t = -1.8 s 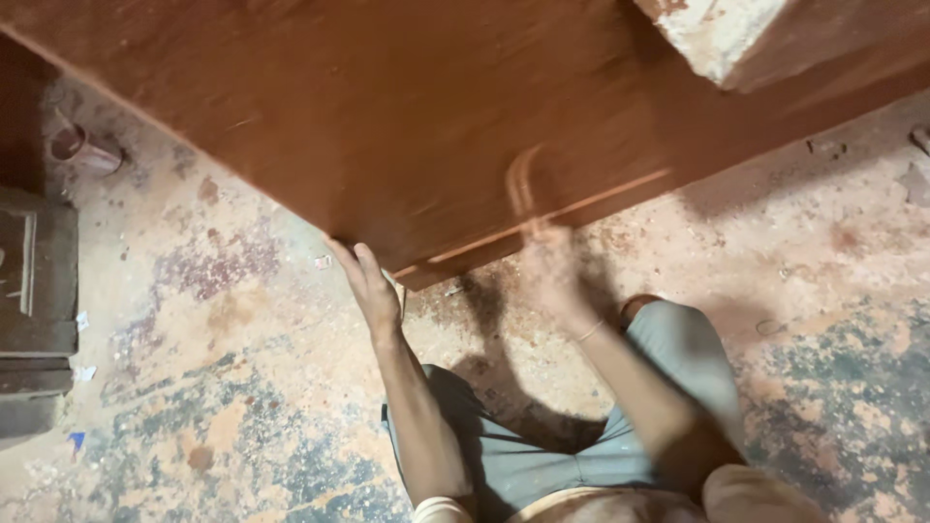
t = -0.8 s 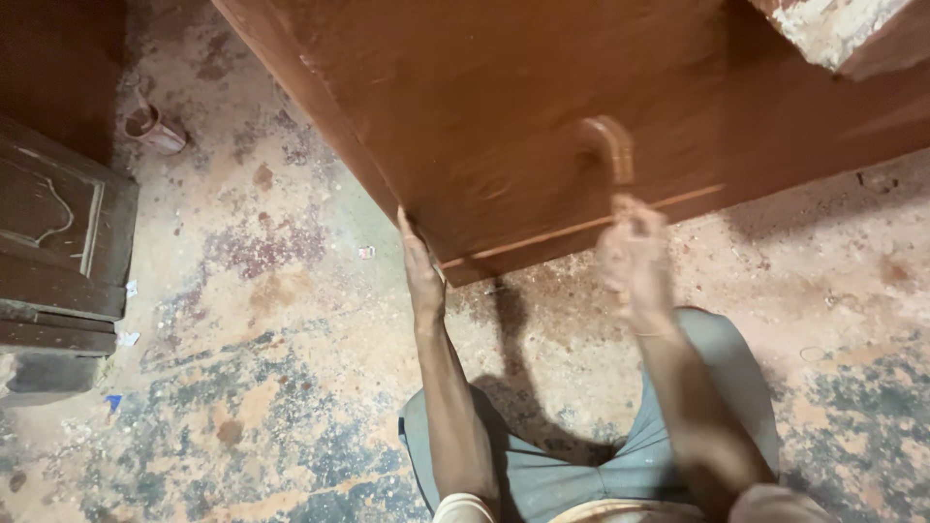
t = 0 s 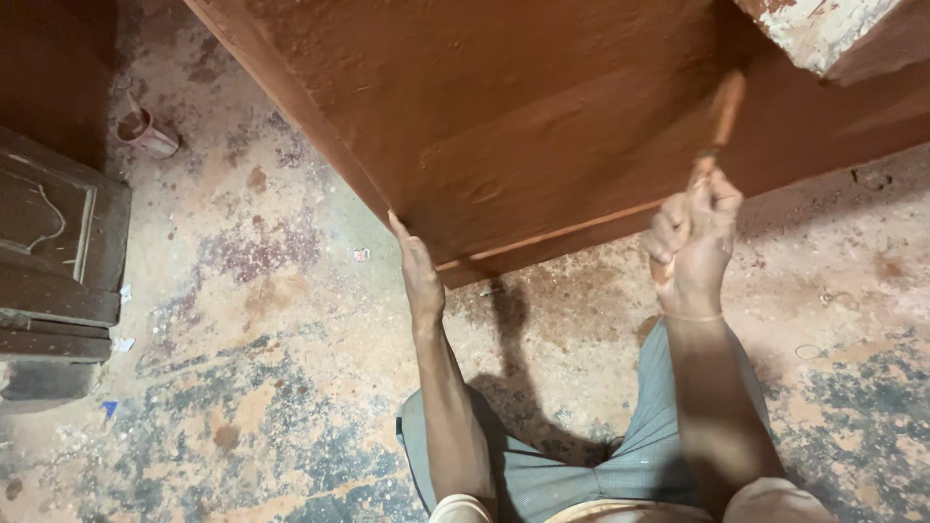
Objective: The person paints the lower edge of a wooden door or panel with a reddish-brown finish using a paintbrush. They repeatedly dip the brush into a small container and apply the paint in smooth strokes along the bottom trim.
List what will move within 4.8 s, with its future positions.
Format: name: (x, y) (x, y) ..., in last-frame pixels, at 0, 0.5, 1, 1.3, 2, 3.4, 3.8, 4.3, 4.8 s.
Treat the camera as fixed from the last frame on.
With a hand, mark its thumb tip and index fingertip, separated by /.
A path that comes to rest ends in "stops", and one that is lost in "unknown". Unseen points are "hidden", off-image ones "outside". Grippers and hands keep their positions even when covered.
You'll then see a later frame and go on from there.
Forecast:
wide flat paintbrush: (712, 148) (501, 152) (492, 151) (537, 104) (482, 263) (486, 135) (522, 272) (553, 167) (598, 148)
left hand: (411, 240)/(390, 214) (403, 238)/(392, 212) (407, 238)/(392, 211) (410, 239)/(393, 214) (403, 243)/(396, 208) (376, 248)/(394, 207) stops
right hand: (701, 180)/(685, 168) (538, 201)/(520, 193) (519, 213)/(517, 192) (572, 158)/(540, 141) (501, 294)/(492, 263) (506, 230)/(508, 187) (528, 306)/(527, 283) (566, 239)/(576, 205) (621, 228)/(623, 192)

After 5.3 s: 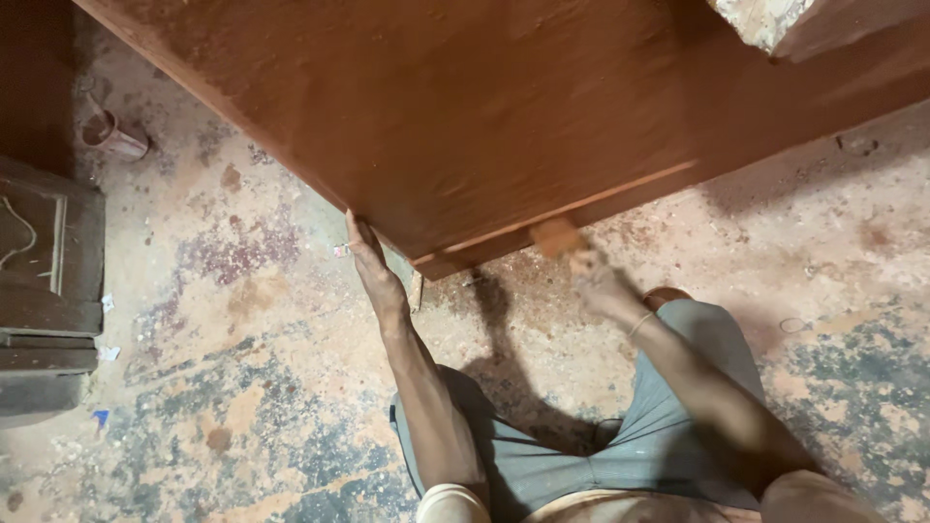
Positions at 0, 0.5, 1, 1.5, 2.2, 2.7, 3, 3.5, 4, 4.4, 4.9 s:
wide flat paintbrush: (562, 244) (591, 160) (641, 127) (671, 189) (596, 191) (490, 276) (561, 244) (448, 292) (580, 239) (574, 230) (478, 266)
right hand: (574, 256)/(567, 228) (600, 229)/(606, 196) (657, 208)/(660, 165) (670, 228)/(669, 238) (603, 238)/(599, 242) (504, 317)/(495, 320) (552, 271)/(559, 262) (464, 313)/(457, 302) (565, 264)/(572, 267) (557, 260)/(562, 247) (504, 289)/(501, 291)

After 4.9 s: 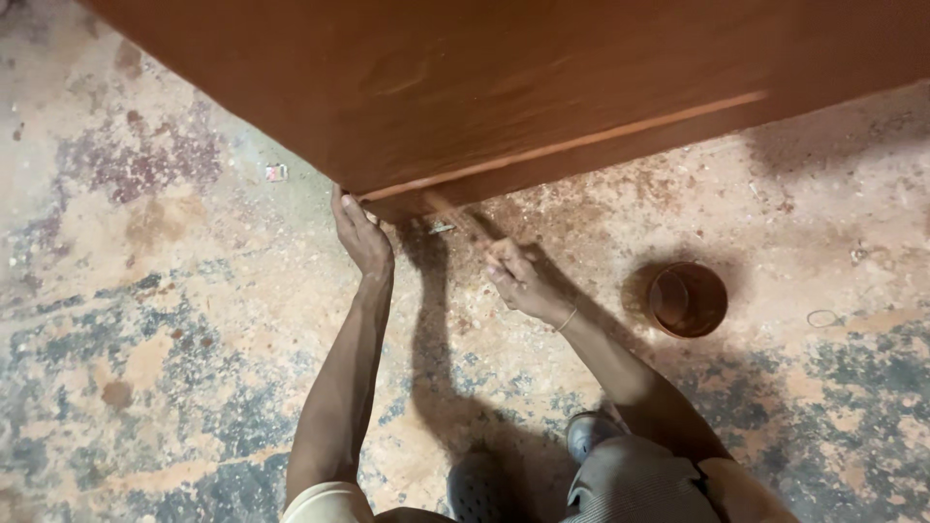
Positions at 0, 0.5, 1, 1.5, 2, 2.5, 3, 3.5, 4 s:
wide flat paintbrush: (471, 230) (647, 183) (550, 175) (579, 177) (632, 163) (411, 216) (699, 134) (508, 132) (587, 113)
right hand: (500, 261)/(496, 263) (613, 214)/(623, 211) (547, 222)/(548, 190) (559, 210)/(556, 207) (606, 207)/(611, 188) (454, 256)/(453, 234) (656, 175)/(661, 164) (527, 200)/(518, 169) (584, 171)/(566, 160)

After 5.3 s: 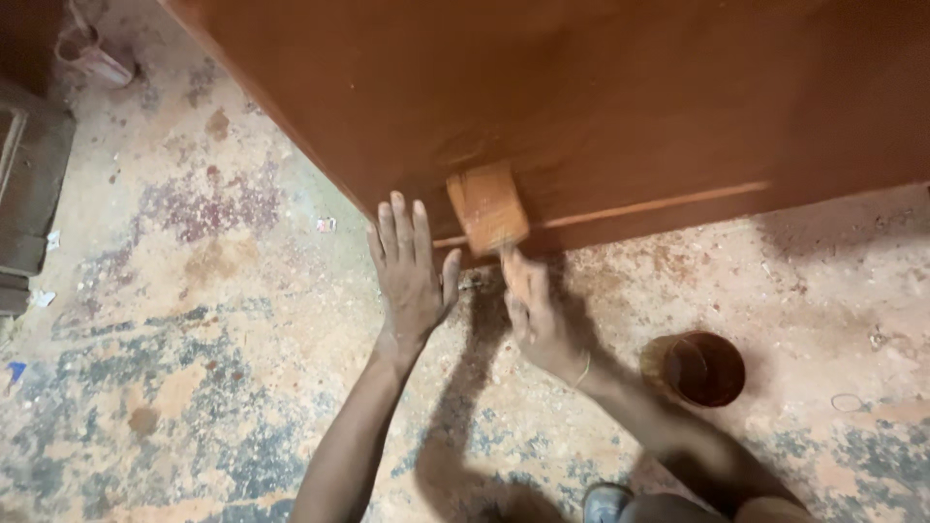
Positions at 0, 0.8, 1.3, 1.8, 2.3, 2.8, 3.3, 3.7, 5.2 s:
wide flat paintbrush: (498, 232) (507, 260) (577, 180) (575, 231) (594, 265) (707, 176) (515, 275) (522, 263) (437, 263)
left hand: (454, 247)/(413, 203) (470, 246)/(429, 196) (477, 240)/(431, 188) (480, 242)/(433, 188) (480, 242)/(432, 190) (479, 248)/(432, 193) (543, 311)/(559, 302) (518, 293)/(528, 272) (436, 289)/(454, 283)
right hand: (515, 297)/(507, 265) (527, 308)/(519, 277) (592, 278)/(597, 223) (614, 284)/(595, 250) (603, 311)/(605, 273) (688, 268)/(701, 231) (566, 336)/(556, 295) (604, 263)/(611, 197) (599, 277)/(595, 208)

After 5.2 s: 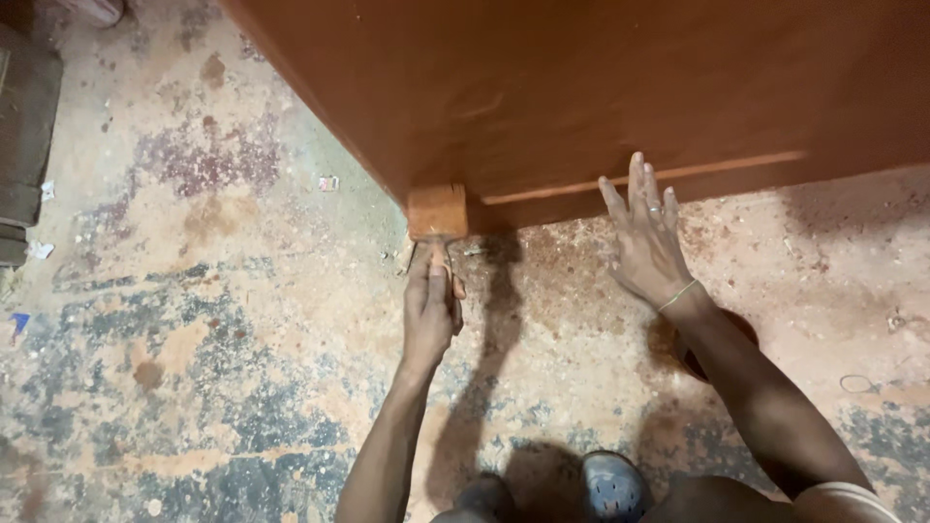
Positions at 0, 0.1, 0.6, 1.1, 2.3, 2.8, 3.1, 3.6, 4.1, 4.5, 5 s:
wide flat paintbrush: (437, 232) (429, 216) (431, 264) (502, 189) (571, 270) (434, 275) (558, 270) (432, 270) (468, 245) (446, 259) (564, 246)
left hand: (436, 260)/(455, 254) (426, 266)/(434, 233) (435, 282)/(442, 270) (505, 248)/(508, 216) (558, 298)/(577, 294) (452, 296)/(432, 277) (561, 290)/(562, 257) (445, 291)/(442, 276) (479, 287)/(470, 260) (470, 294)/(446, 265) (571, 305)/(566, 272)
right hand: (606, 250)/(606, 177) (605, 250)/(608, 173) (602, 248)/(610, 179) (629, 250)/(617, 176) (634, 254)/(620, 194) (625, 257)/(624, 190) (623, 252)/(622, 189) (611, 250)/(619, 189) (634, 249)/(622, 185) (624, 247)/(618, 189) (565, 281)/(570, 252)

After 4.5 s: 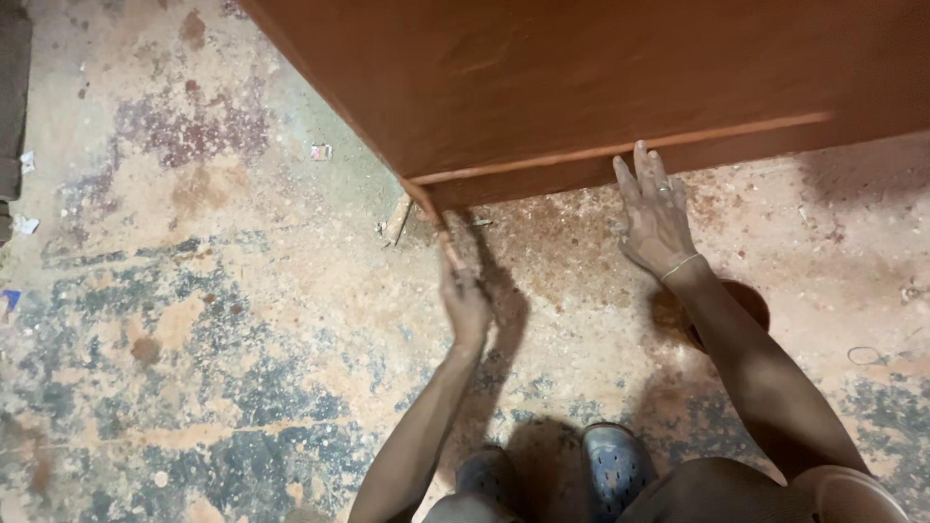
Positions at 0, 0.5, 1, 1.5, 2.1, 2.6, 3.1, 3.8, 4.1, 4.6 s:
wide flat paintbrush: (440, 231) (564, 216) (725, 188) (610, 195) (556, 232) (600, 200) (746, 198) (795, 174) (630, 162) (820, 139)
left hand: (465, 267)/(441, 237) (570, 278)/(565, 243) (445, 213)/(412, 187) (442, 203)/(413, 172) (451, 203)/(413, 172) (448, 206)/(397, 181) (398, 192)/(374, 167) (405, 181)/(369, 148) (397, 173)/(371, 147) (393, 171)/(376, 150)
right hand: (626, 217)/(622, 155) (564, 253)/(570, 223) (713, 205)/(714, 208) (607, 228)/(604, 226) (572, 265)/(570, 247) (592, 228)/(597, 228) (712, 215)/(739, 198) (772, 203)/(776, 180) (642, 216)/(624, 202) (763, 177)/(781, 146)

